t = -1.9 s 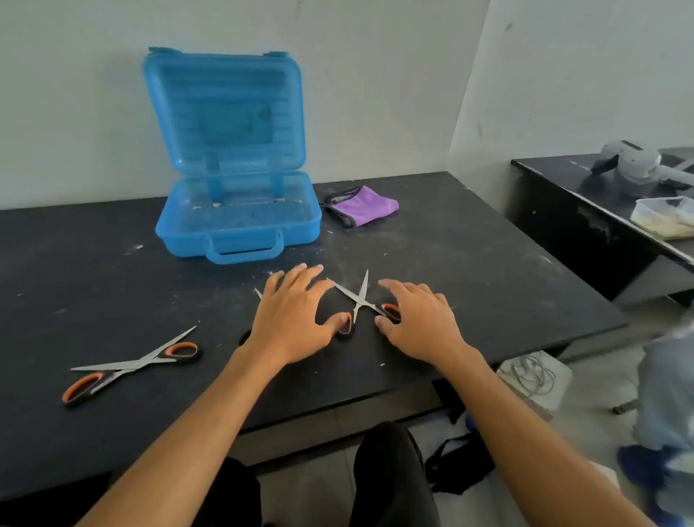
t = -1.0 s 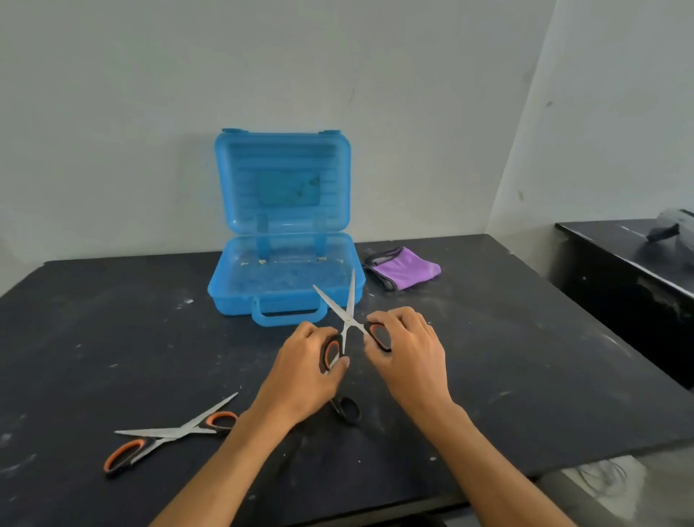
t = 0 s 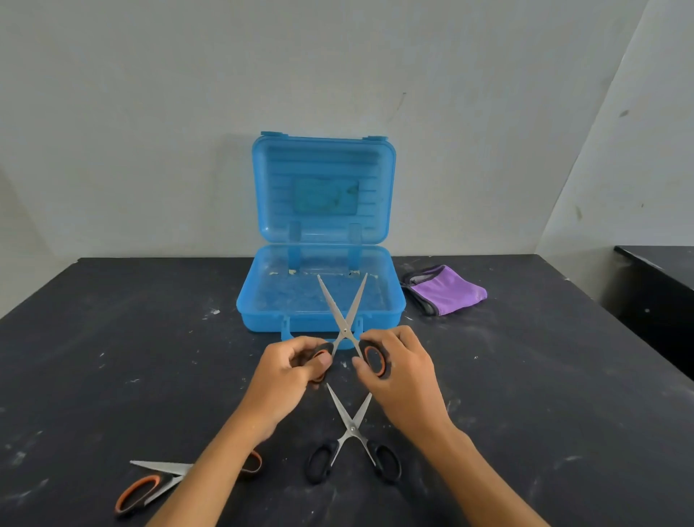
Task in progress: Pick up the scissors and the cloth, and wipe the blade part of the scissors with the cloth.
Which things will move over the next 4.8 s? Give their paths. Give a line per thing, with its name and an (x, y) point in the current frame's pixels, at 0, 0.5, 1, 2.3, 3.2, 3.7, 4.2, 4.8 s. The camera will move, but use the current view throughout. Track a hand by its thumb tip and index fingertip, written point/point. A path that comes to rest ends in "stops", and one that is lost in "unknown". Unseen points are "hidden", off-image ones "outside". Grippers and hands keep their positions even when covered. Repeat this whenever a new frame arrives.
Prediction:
scissors with orange and black handles: (346, 330) (335, 321) (347, 294) (353, 333) (353, 318) (360, 339) (360, 353) (358, 333)
purple and gray cloth: (445, 289) (445, 289) (445, 287) (446, 362) (433, 391) (426, 416) (413, 431) (408, 422)
left hand: (327, 354)/(332, 344) (320, 344)/(325, 336) (331, 315)/(335, 307) (326, 360)/(334, 347) (326, 344)/(337, 333) (331, 358)/(343, 350) (328, 371)/(345, 364) (317, 333)/(326, 325)
right hand: (355, 358)/(361, 339) (402, 322)/(406, 300) (429, 309)/(435, 305) (463, 352)/(458, 340) (462, 306)/(442, 312) (408, 353)/(387, 317) (370, 344)/(360, 344) (367, 328)/(361, 329)

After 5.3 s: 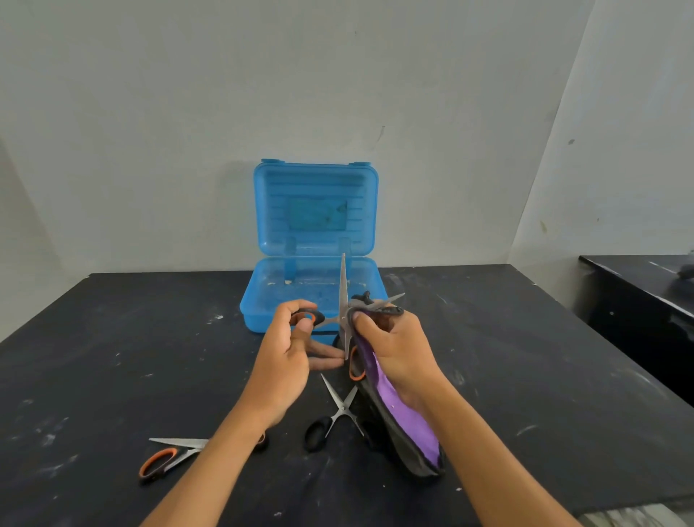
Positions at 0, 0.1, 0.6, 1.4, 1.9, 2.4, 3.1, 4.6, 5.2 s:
purple and gray cloth: (390, 397) (388, 399) (387, 394) (385, 397) (388, 397) (386, 392) (388, 385) (375, 396) (375, 400)
left hand: (305, 317)/(319, 308) (308, 317)/(321, 311) (310, 321)/(321, 314) (309, 333)/(325, 329) stops
right hand: (354, 310)/(346, 321) (362, 306)/(351, 320) (354, 311)/(354, 308) (353, 316)/(351, 317) (348, 321)/(352, 313) (355, 312)/(351, 310) (368, 303)/(365, 307) (356, 311)/(343, 320) (353, 312)/(344, 320)

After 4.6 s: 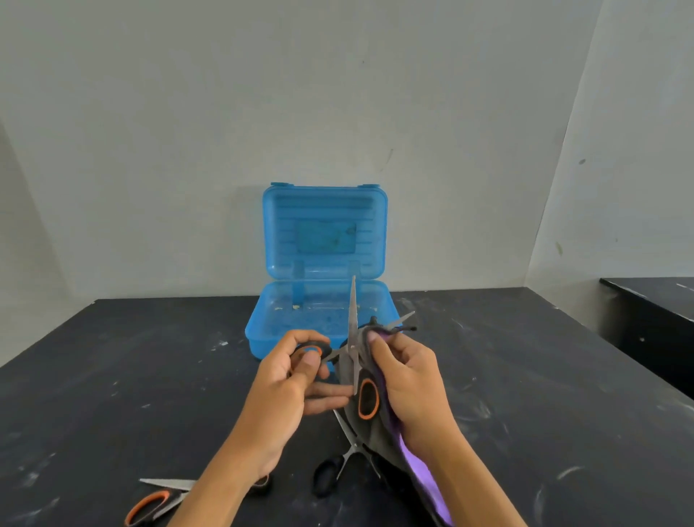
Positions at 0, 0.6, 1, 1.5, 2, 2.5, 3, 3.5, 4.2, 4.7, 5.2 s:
scissors with orange and black handles: (352, 347) (357, 347) (343, 358) (338, 355) (345, 358) (342, 366) (337, 371) (337, 377) stops
purple and gray cloth: (391, 429) (392, 434) (399, 434) (402, 434) (398, 441) (395, 454) (386, 458) (382, 467) stops
left hand: (315, 353)/(333, 349) (315, 352)/(334, 347) (297, 361)/(321, 359) (293, 362)/(316, 359) (300, 365)/(322, 361) (300, 369)/(323, 367) (297, 374)/(319, 370) (296, 380)/(317, 372) (295, 376)/(317, 374) (297, 379)/(318, 375) (302, 378)/(318, 375)
right hand: (368, 332)/(354, 342) (366, 332)/(356, 342) (379, 330)/(368, 336) (380, 332)/(371, 342) (370, 334)/(366, 341) (355, 363)/(354, 364) (348, 367)/(343, 373) (352, 374)/(342, 386) (355, 374)/(344, 379) (363, 372)/(349, 386) (360, 370)/(349, 380)

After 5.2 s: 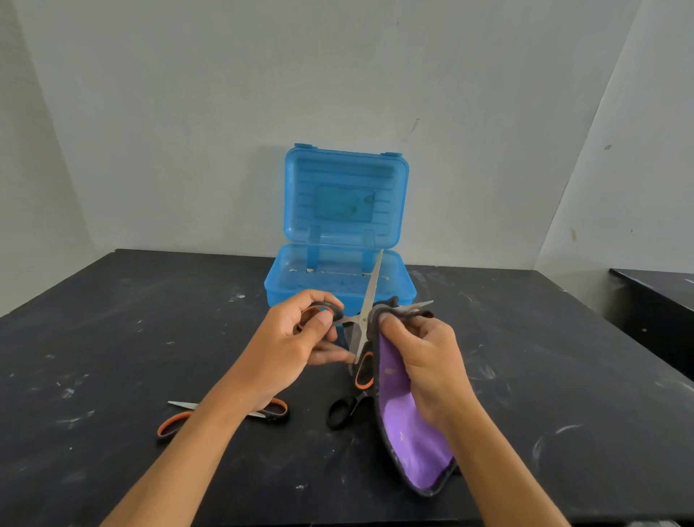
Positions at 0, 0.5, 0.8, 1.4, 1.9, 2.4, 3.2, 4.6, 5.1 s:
scissors with orange and black handles: (363, 319) (363, 326) (356, 326) (367, 325) (365, 329) (359, 330) (333, 333) (325, 330) (344, 343)
purple and gray cloth: (402, 402) (403, 405) (407, 400) (404, 404) (407, 401) (416, 395) (423, 386) (417, 400) (398, 425)
left hand: (329, 317)/(344, 315) (326, 326)/(343, 323) (322, 326)/(341, 323) (326, 325)/(347, 322) (325, 330)/(345, 326) (320, 330)/(340, 328) (294, 328)/(314, 329) (301, 298)/(303, 280) (329, 300)/(332, 272)
right hand: (381, 317)/(371, 324) (382, 326)/(374, 329) (387, 322)/(378, 323) (382, 322)/(372, 322) (394, 319)/(384, 319) (410, 312)/(400, 314) (443, 301)/(431, 306) (410, 330)/(407, 334) (364, 337)/(353, 335)

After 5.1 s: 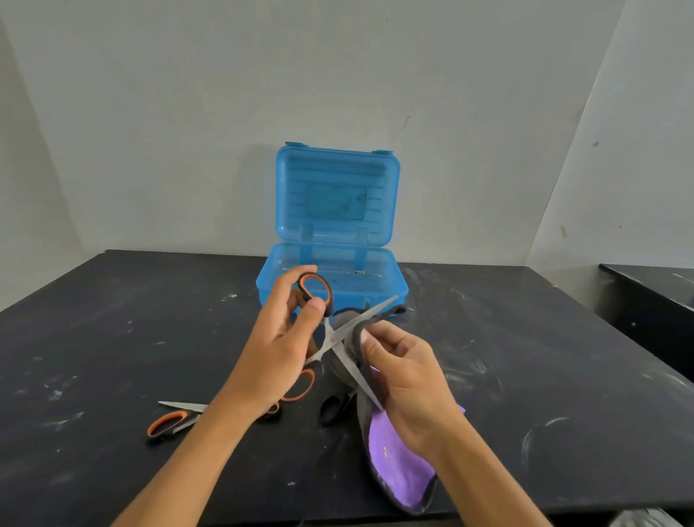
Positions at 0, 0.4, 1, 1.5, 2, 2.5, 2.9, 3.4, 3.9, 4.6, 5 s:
scissors with orange and black handles: (333, 339) (334, 348) (334, 357) (336, 355) (337, 360) (340, 361) (345, 363) (340, 363) (338, 362) stops
purple and gray cloth: (387, 419) (387, 426) (382, 428) (385, 425) (385, 425) (384, 420) (388, 421) (391, 416) (389, 415) (394, 400) (392, 415)
left hand: (318, 297)/(321, 269) (327, 305)/(333, 274) (329, 312)/(336, 281) (330, 312)/(337, 280) (331, 315)/(340, 284) (331, 315)/(341, 287) (335, 316)/(343, 289) (333, 317)/(340, 289) (332, 318)/(339, 289) (338, 318)/(343, 286) (335, 312)/(339, 281)
right hand: (353, 333)/(343, 332) (349, 333)/(336, 348) (353, 348)/(339, 363) (354, 342)/(345, 361) (362, 342)/(346, 350) (369, 332)/(365, 367) (375, 332)/(366, 364) (377, 336)/(369, 343) (376, 345)/(368, 344) (404, 328)/(391, 340) (372, 346)/(366, 335)

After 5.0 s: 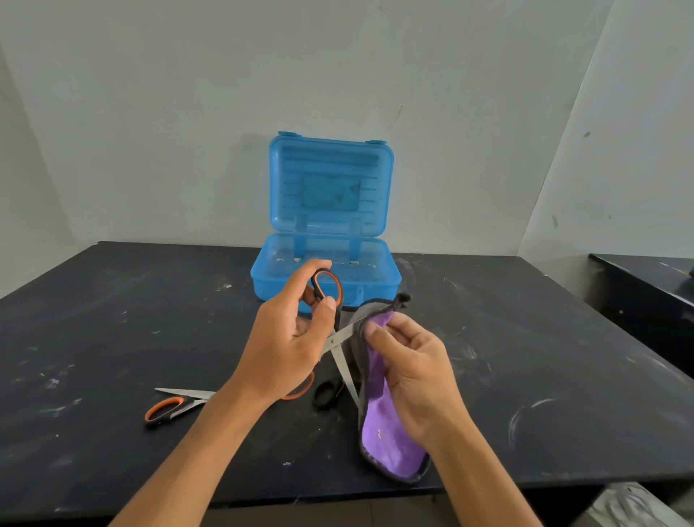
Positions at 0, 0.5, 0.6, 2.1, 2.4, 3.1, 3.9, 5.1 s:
purple and gray cloth: (384, 396) (382, 406) (381, 405) (376, 413) (374, 414) (380, 408) (382, 403) (398, 379)
left hand: (329, 298)/(332, 268) (329, 297)/(333, 266) (332, 298)/(337, 266) (327, 304)/(332, 270) (329, 308)/(335, 272) (332, 307)/(344, 272) (338, 307)/(348, 273) (338, 312)/(359, 315)
right hand: (364, 330)/(359, 320) (352, 330)/(346, 328) (348, 332)/(342, 326) (343, 339)/(331, 361) (349, 345)/(346, 373) (360, 340)/(356, 365) (373, 334)/(360, 343) (390, 308)/(380, 314)

